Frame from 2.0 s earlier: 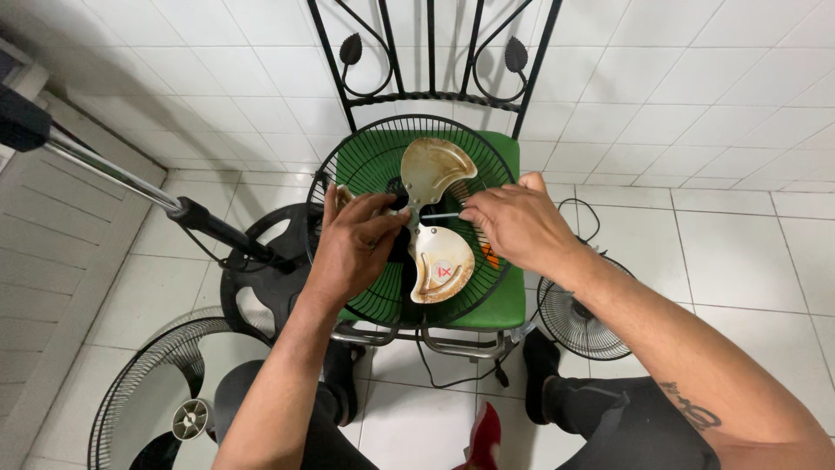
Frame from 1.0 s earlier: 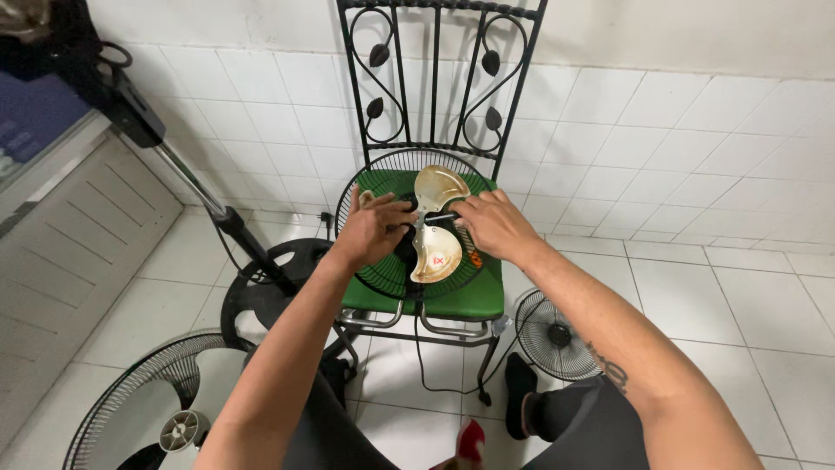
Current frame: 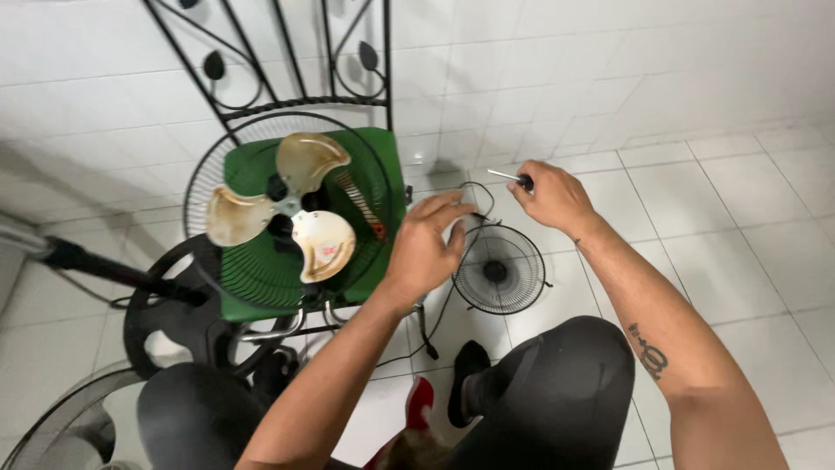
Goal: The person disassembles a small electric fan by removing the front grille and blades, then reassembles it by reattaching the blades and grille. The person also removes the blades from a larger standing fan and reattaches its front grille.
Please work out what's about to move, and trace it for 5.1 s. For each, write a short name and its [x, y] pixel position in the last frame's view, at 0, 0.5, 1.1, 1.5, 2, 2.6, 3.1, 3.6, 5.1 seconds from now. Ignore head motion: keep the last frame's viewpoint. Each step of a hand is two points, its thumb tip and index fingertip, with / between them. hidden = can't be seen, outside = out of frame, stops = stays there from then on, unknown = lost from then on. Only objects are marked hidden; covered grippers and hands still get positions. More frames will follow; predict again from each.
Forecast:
black-handled screwdriver: [517, 179] [574, 266] [564, 285] [586, 232] [684, 145] [545, 74] [455, 110] [427, 114] [342, 69]
small black front fan grille: [496, 270] [496, 270] [510, 271] [530, 246] [525, 181] [387, 112] [343, 164] [340, 174] [332, 193]
left hand: [458, 227]/[468, 211] [502, 281]/[501, 272] [516, 300]/[515, 289] [532, 287]/[530, 273] [522, 172]/[525, 175] [247, 204]/[276, 192] [209, 210]/[236, 220] [194, 196]/[209, 200] [152, 208]/[189, 224]
right hand: [510, 186]/[522, 183] [567, 268]/[577, 279] [556, 284]/[567, 285] [578, 235]/[586, 239] [665, 137]/[656, 157] [516, 63]/[510, 89] [431, 98]/[426, 123] [404, 118]/[404, 111] [314, 77]/[311, 89]

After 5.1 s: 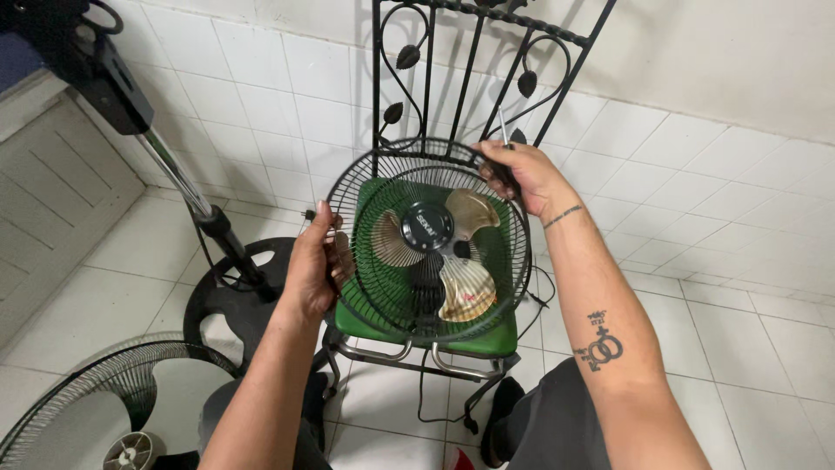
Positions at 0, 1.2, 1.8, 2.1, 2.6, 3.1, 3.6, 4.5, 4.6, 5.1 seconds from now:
black-handled screwdriver: [506, 144] [549, 220] [546, 222] [547, 223] [537, 229] [539, 230] [539, 230] [538, 253] [538, 253] [528, 245]
small black front fan grille: [428, 235] [449, 244] [450, 243] [452, 243] [447, 245] [446, 244] [445, 242] [448, 242] [447, 241] [437, 241]
left hand: [324, 204]/[341, 226] [384, 249]/[354, 224] [387, 261]/[354, 229] [387, 263]/[352, 229] [388, 270]/[349, 240] [374, 246]/[351, 228] [384, 249]/[349, 222] [404, 223]/[361, 186] [402, 222]/[363, 193] [389, 218]/[359, 199]
right hand: [484, 143]/[470, 150] [535, 215]/[527, 215] [533, 218]/[526, 215] [533, 218]/[527, 214] [526, 224]/[524, 218] [531, 228]/[524, 231] [528, 229]/[524, 231] [525, 245]/[530, 243] [525, 245]/[530, 241] [535, 242]/[521, 233]

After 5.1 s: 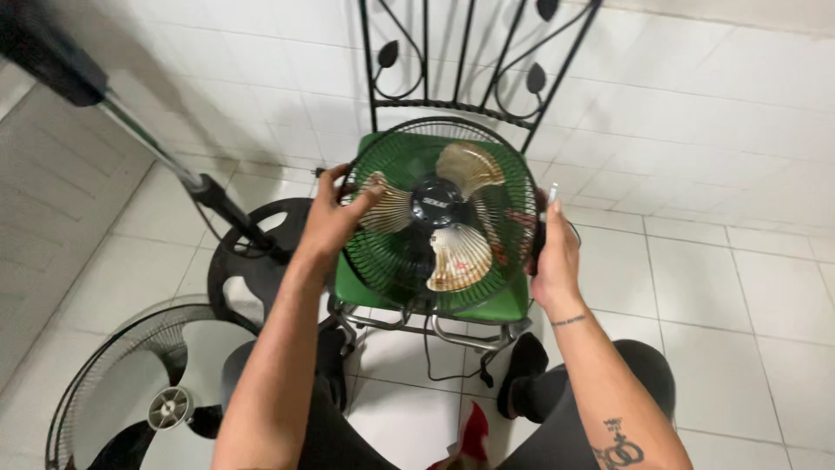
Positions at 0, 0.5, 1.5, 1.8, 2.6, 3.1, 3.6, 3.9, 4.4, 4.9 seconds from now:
black-handled screwdriver: [548, 209] [545, 208] [550, 202] [552, 201] [571, 192] [583, 186] [486, 171] [438, 175] [423, 181] [187, 315]
small black front fan grille: [438, 210] [422, 202] [441, 198] [448, 198] [450, 194] [450, 187] [460, 189] [446, 191] [442, 194] [429, 209]
small fan with rusty metal blades: [437, 222] [427, 215] [442, 216] [446, 216] [448, 210] stops
left hand: [378, 188]/[348, 165] [463, 153]/[411, 103] [436, 329]/[451, 234] [430, 341]/[443, 258] [446, 314]/[439, 253] [449, 327]/[438, 251] [399, 314]/[364, 252] [224, 366]/[160, 329] outside outside
right hand: [556, 207]/[540, 193] [548, 192]/[527, 210] [541, 198]/[515, 195] [544, 199]/[520, 189] [545, 198]/[516, 193] [553, 191]/[581, 181] [495, 184]/[490, 160] [450, 185]/[445, 166] [450, 204]/[437, 185] [193, 333]/[181, 300]

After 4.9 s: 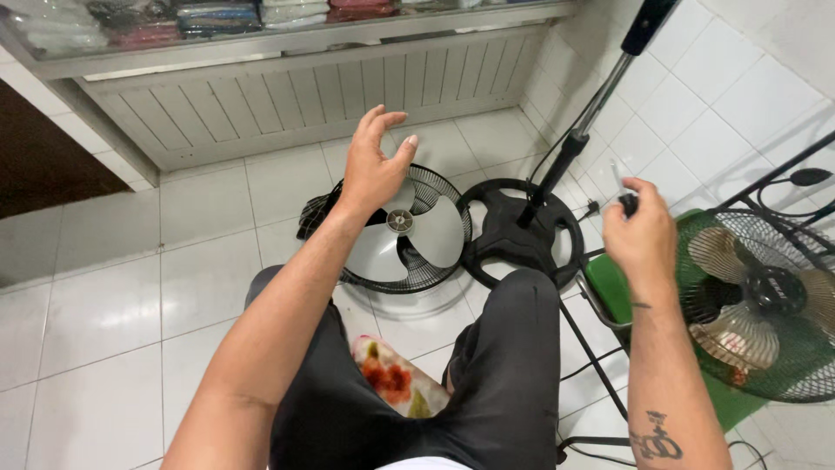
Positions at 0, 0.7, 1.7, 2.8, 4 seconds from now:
black-handled screwdriver: [625, 192] [430, 197] [424, 240] [532, 146] [520, 147]
large gray plastic fan blade: [399, 221] [399, 221] [409, 197] [417, 110] [394, 169]
left hand: [412, 141]/[402, 116] [380, 189]/[374, 180] [387, 242]/[379, 208] [324, 122]/[326, 119] [398, 156]/[364, 97]
right hand: [619, 203]/[628, 183] [426, 205]/[434, 206] [413, 245]/[412, 247] [526, 133]/[523, 150] [500, 146]/[498, 152]

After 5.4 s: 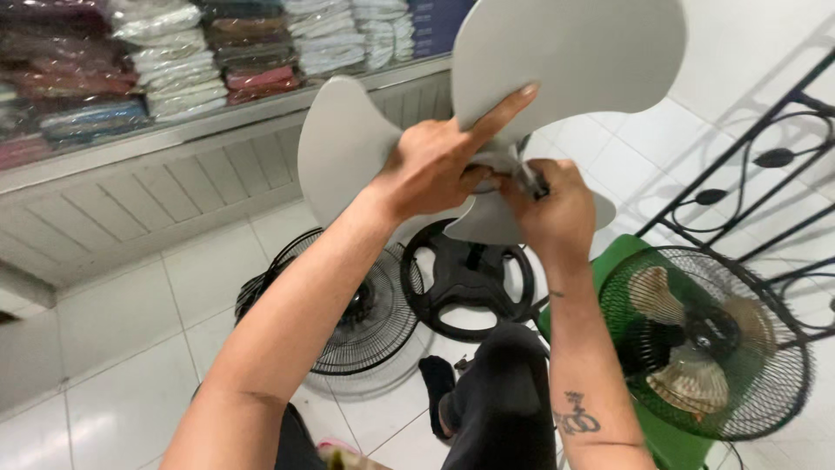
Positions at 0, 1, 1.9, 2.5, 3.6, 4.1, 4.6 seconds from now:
black-handled screwdriver: [530, 176] [680, 33] [623, 73] [676, 75] [573, 102] [669, 69] [649, 62]
large gray plastic fan blade: [485, 163] [612, 28] [618, 20] [620, 21] [625, 13] [615, 18] [621, 13]
left hand: [485, 173]/[524, 83] [590, 47]/outside [574, 35]/outside [547, 61]/outside [532, 90]/[569, 18] [551, 72]/outside [585, 82]/[556, 21]
right hand: [500, 180]/[523, 170] [634, 35]/[660, 48] [618, 43]/[607, 65] [663, 56]/[740, 5] [555, 99]/[571, 97] [630, 53]/[705, 28] [624, 46]/[626, 62]

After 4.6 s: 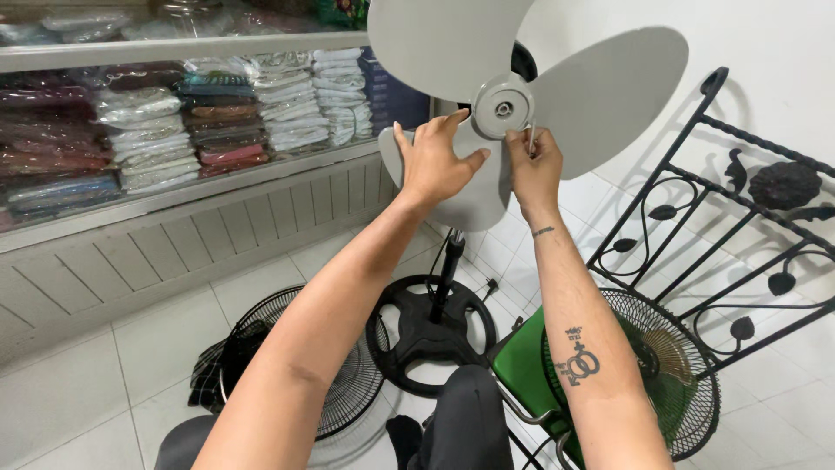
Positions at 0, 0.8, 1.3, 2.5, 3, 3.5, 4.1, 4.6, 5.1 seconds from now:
black-handled screwdriver: [531, 141] [507, 146] [517, 113] [520, 135] [518, 137] [503, 137] [507, 137] [504, 140] [492, 154]
large gray plastic fan blade: [504, 108] [272, 198] [271, 226] [289, 309] [353, 313] stops
left hand: [484, 157]/[458, 114] [271, 204]/[255, 223] [289, 261]/[274, 273] [297, 360]/[282, 378] [306, 341]/[287, 353] [447, 71]/[467, 77] [446, 80]/[470, 86] [443, 80]/[473, 88] [438, 88]/[448, 97]
right hand: [511, 130]/[516, 141] [478, 141]/[518, 112] [505, 98]/[512, 102] [495, 122]/[544, 100] [501, 117]/[537, 102] [492, 119]/[496, 120] [494, 124]/[495, 126] [492, 127]/[495, 136] [466, 139]/[511, 125]

